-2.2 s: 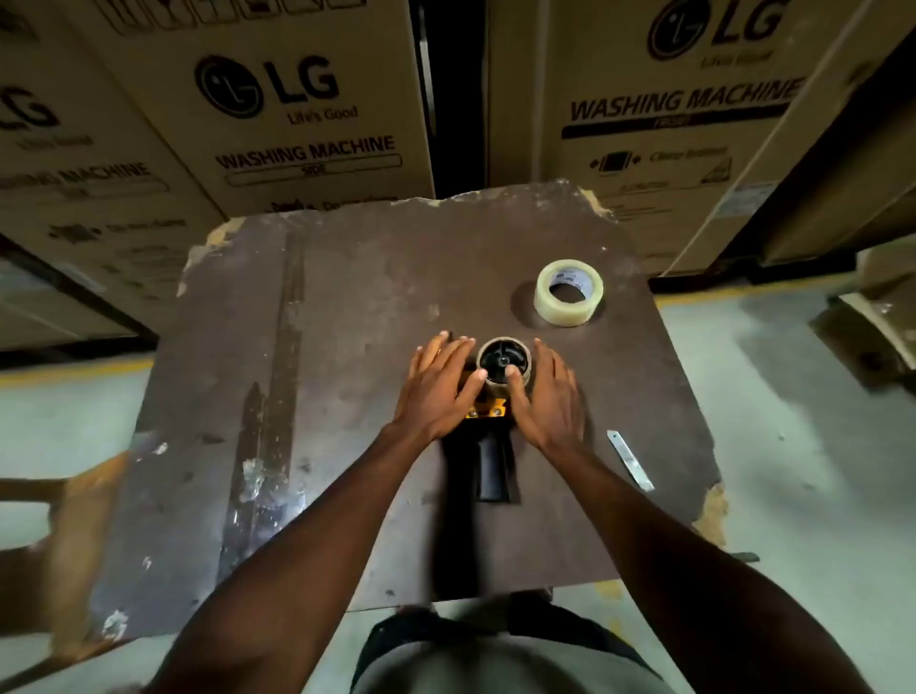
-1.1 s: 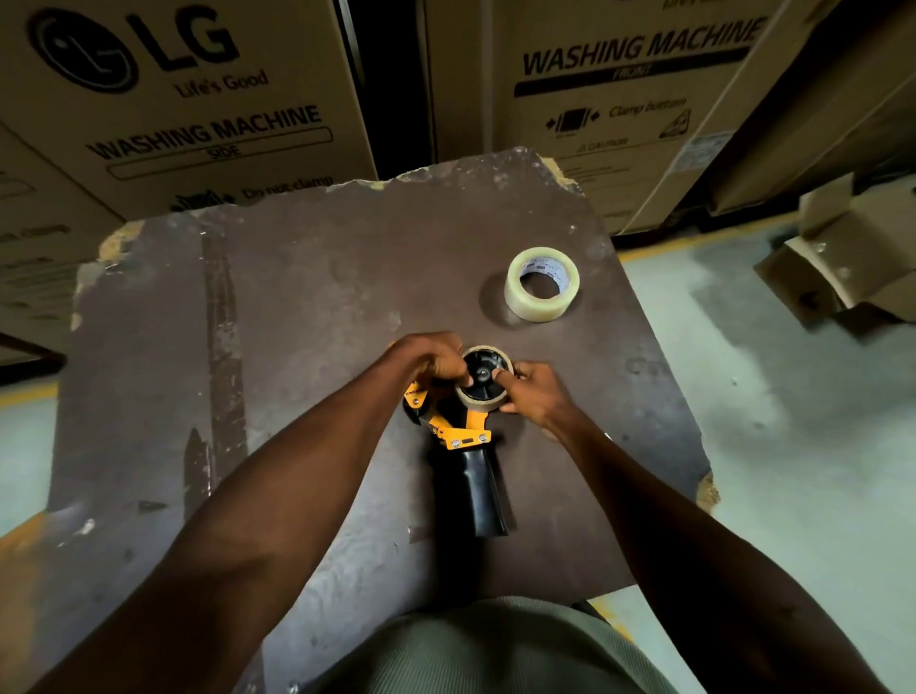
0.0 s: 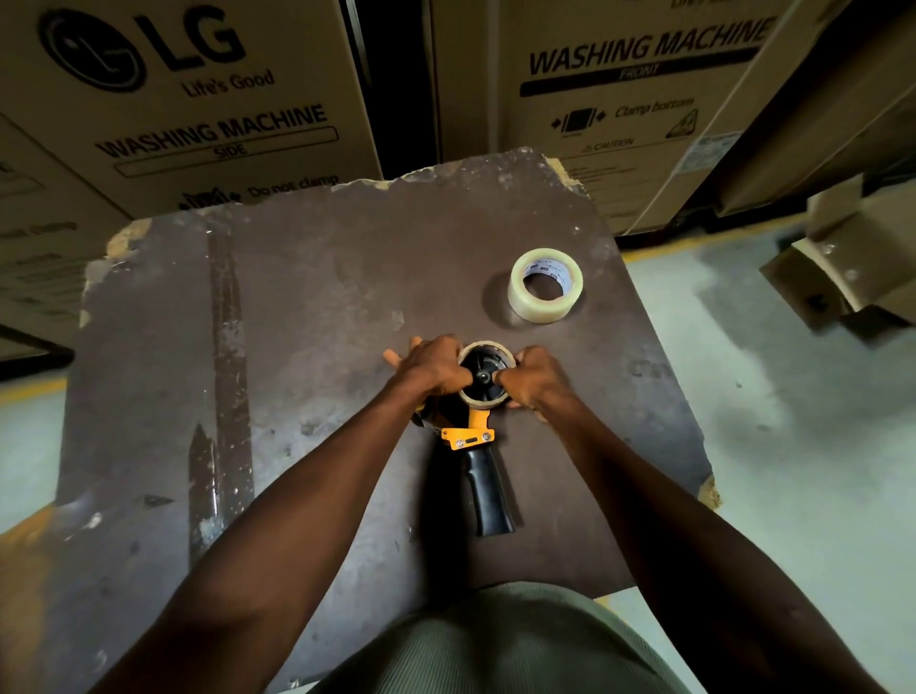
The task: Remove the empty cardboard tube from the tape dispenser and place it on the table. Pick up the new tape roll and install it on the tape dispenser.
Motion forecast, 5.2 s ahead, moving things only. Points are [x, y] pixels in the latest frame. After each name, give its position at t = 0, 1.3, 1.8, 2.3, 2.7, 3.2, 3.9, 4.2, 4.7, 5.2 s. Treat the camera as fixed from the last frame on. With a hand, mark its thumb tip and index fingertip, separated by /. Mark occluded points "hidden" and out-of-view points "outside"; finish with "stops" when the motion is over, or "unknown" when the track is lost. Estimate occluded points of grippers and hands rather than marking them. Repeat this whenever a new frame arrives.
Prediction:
empty cardboard tape tube: [485, 375] [490, 366] [587, 387] [620, 392] [626, 387] stops
roll of clear packing tape: [545, 285] [545, 285] [545, 285] [545, 285] [545, 285] [546, 283] [552, 304] [521, 343] [493, 383] [497, 373]
left hand: [462, 379]/[464, 366] [492, 341]/[489, 347] [541, 369]/[539, 372] [549, 389]/[535, 377] [537, 328]/[527, 326] [534, 273]/[524, 277] [541, 300]/[517, 284] [502, 344]/[493, 321] [472, 384]/[463, 346] [476, 382]/[460, 336]
right hand: [499, 381]/[499, 381] [496, 362]/[500, 349] [607, 383]/[604, 381] [629, 386]/[629, 397] [621, 307]/[626, 306] [565, 260]/[579, 269] [575, 292]/[572, 288] [542, 334]/[540, 327] [505, 363]/[494, 343] [521, 373]/[514, 357]

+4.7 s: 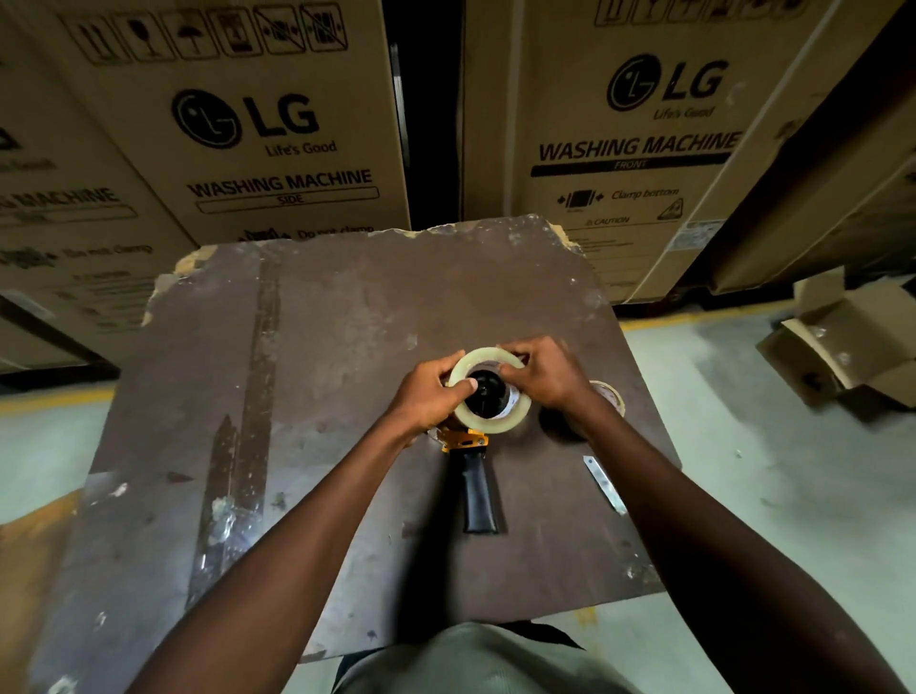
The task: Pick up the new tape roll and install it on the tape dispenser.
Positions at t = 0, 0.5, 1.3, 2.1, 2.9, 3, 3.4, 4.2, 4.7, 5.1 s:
roll of clear packing tape: [490, 389] [493, 379] [512, 377] [511, 364] [528, 386] [529, 386] [535, 388] [536, 394] [538, 391] [528, 392]
left hand: [471, 384]/[466, 354] [474, 379]/[464, 343] [491, 373]/[470, 344] [504, 357]/[490, 327] [493, 363]/[498, 356] [492, 359]/[493, 358] [510, 369]/[506, 360] [486, 362]/[492, 371] [469, 373]/[475, 375] [460, 390]/[469, 386]
right hand: [500, 369]/[492, 354] [513, 379]/[509, 367] [532, 364]/[525, 344] [514, 375]/[506, 366] [515, 390]/[510, 385] [515, 392]/[515, 381] [528, 398]/[525, 384] [562, 382]/[558, 382] [559, 389]/[548, 379] [549, 386]/[539, 377]

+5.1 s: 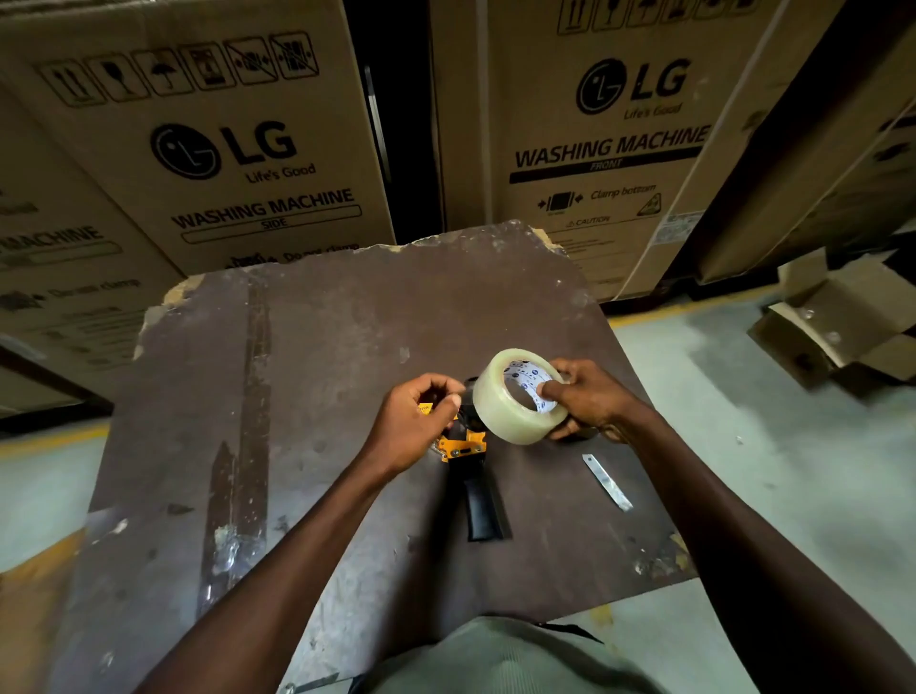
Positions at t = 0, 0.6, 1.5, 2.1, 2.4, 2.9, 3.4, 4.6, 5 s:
roll of clear packing tape: [521, 395] [526, 406] [496, 390] [483, 388] [476, 390] [476, 389] [478, 389] [475, 399] [481, 388]
left hand: [453, 398]/[462, 394] [462, 385]/[456, 387] [439, 429]/[449, 417] [431, 427]/[434, 422] [427, 433]/[436, 407] [461, 388]/[457, 356] [459, 393]/[453, 358] [460, 420]/[452, 368] [467, 406]/[458, 358]
right hand: [541, 387]/[530, 380] [543, 399]/[528, 397] [514, 376]/[507, 372] [497, 374]/[489, 367] [490, 376]/[487, 364] [486, 371]/[486, 367] [498, 370]/[488, 364] [492, 385]/[487, 375] [498, 371]/[487, 373]

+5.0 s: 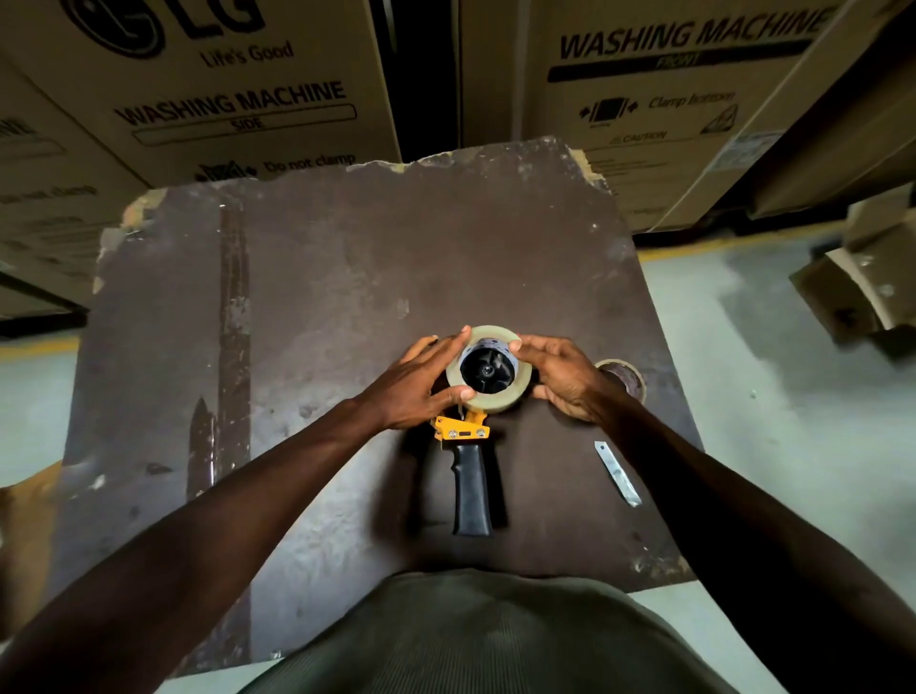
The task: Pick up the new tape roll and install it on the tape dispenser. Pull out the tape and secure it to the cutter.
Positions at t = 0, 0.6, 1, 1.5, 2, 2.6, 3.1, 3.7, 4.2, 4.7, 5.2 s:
roll of clear packing tape: [488, 368] [488, 370] [481, 384] [481, 385] [484, 386] [485, 390] stops
left hand: [470, 389]/[464, 328] [472, 389]/[463, 328] [465, 409]/[458, 341] [467, 413]/[462, 341] [471, 415]/[465, 345] [461, 401]/[451, 364] [470, 428]/[436, 398] [401, 414]/[406, 422] [433, 421]/[424, 431] [429, 428]/[428, 428] [423, 430]/[430, 423]
right hand: [510, 347]/[497, 347] [506, 341]/[492, 348] [493, 387]/[494, 346] [494, 414]/[493, 339] [496, 417]/[494, 344] [496, 405]/[511, 343] [471, 471]/[495, 451] [461, 455]/[480, 433] [433, 451]/[458, 454] [444, 455]/[453, 447] [444, 454]/[450, 438]

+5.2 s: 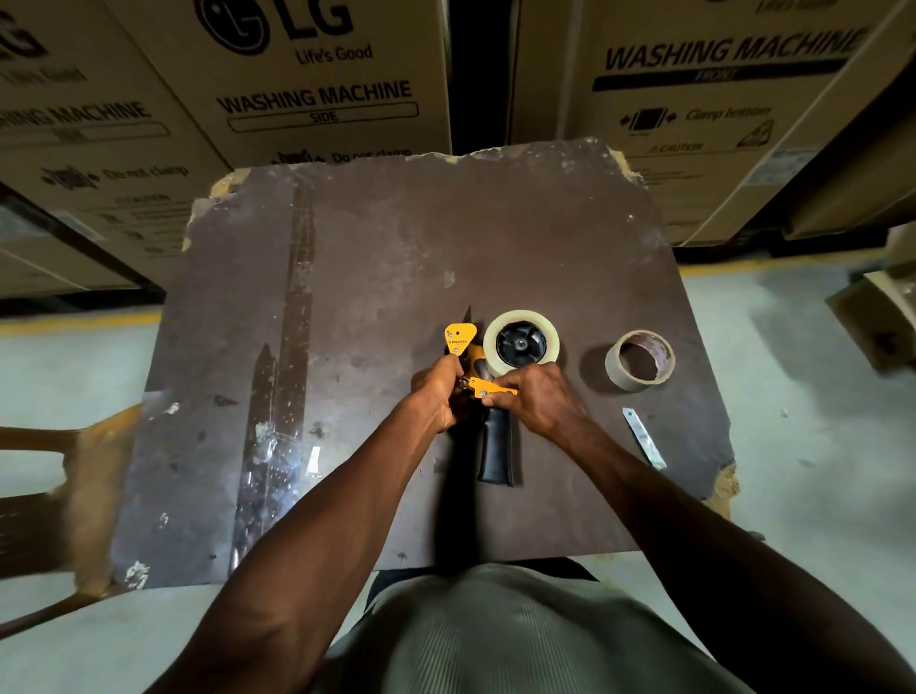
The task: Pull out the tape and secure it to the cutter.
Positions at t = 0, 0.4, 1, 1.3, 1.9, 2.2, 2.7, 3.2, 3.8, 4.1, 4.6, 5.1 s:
left hand: [465, 375]/[471, 371] [463, 377]/[467, 388] [500, 363]/[485, 374] [509, 373]/[484, 356] [481, 365]/[484, 367] [465, 366]/[467, 371] [446, 382]/[442, 383] [447, 382]/[445, 386] [446, 391]/[443, 394] [446, 390]/[442, 393] [440, 400]/[434, 400] [430, 411]/[429, 404]
right hand: [483, 397]/[489, 386] [484, 390]/[492, 387] [527, 355]/[531, 332] [535, 339]/[545, 324] [539, 338]/[548, 326] [536, 344]/[542, 339] [529, 341]/[530, 336] [453, 429]/[481, 437] [468, 424]/[492, 430] [480, 380]/[504, 331] [472, 398]/[492, 335] [473, 400]/[489, 332]

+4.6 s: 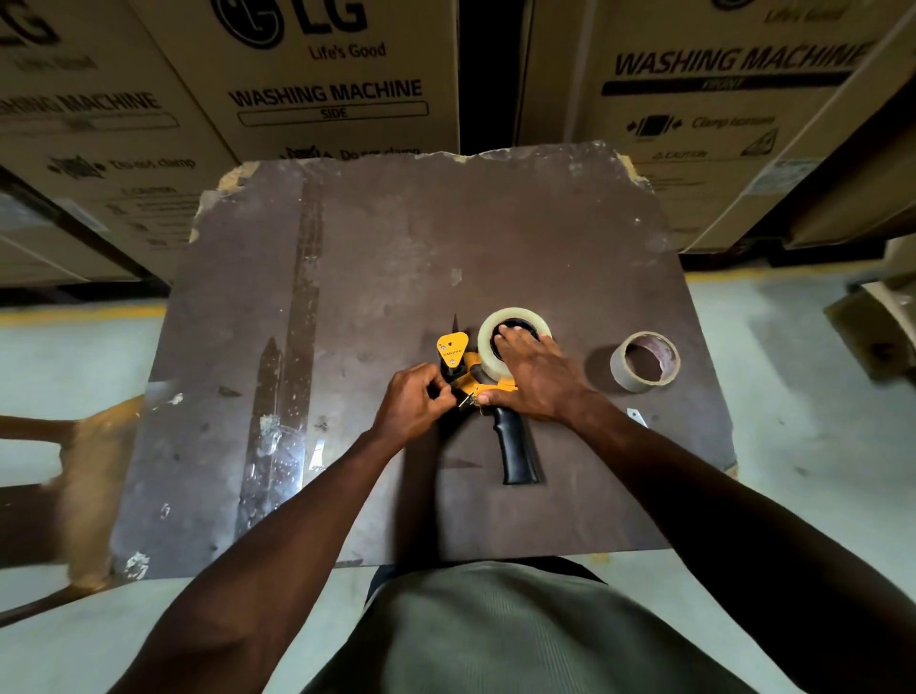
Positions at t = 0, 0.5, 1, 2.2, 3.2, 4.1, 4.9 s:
roll of clear packing tape: [514, 343] [512, 342] [493, 341] [486, 346] stops
left hand: [447, 396]/[440, 396] [436, 407]/[436, 399] [416, 415]/[416, 405] [413, 419]/[411, 418] [410, 367]/[413, 367] [424, 363]/[427, 373] [437, 379]/[432, 378]
right hand: [479, 395]/[499, 332] [480, 396]/[496, 330] [483, 401]/[488, 332] [508, 435]/[526, 403] [516, 435]/[531, 407] [514, 434]/[533, 410] [480, 433]/[477, 416]

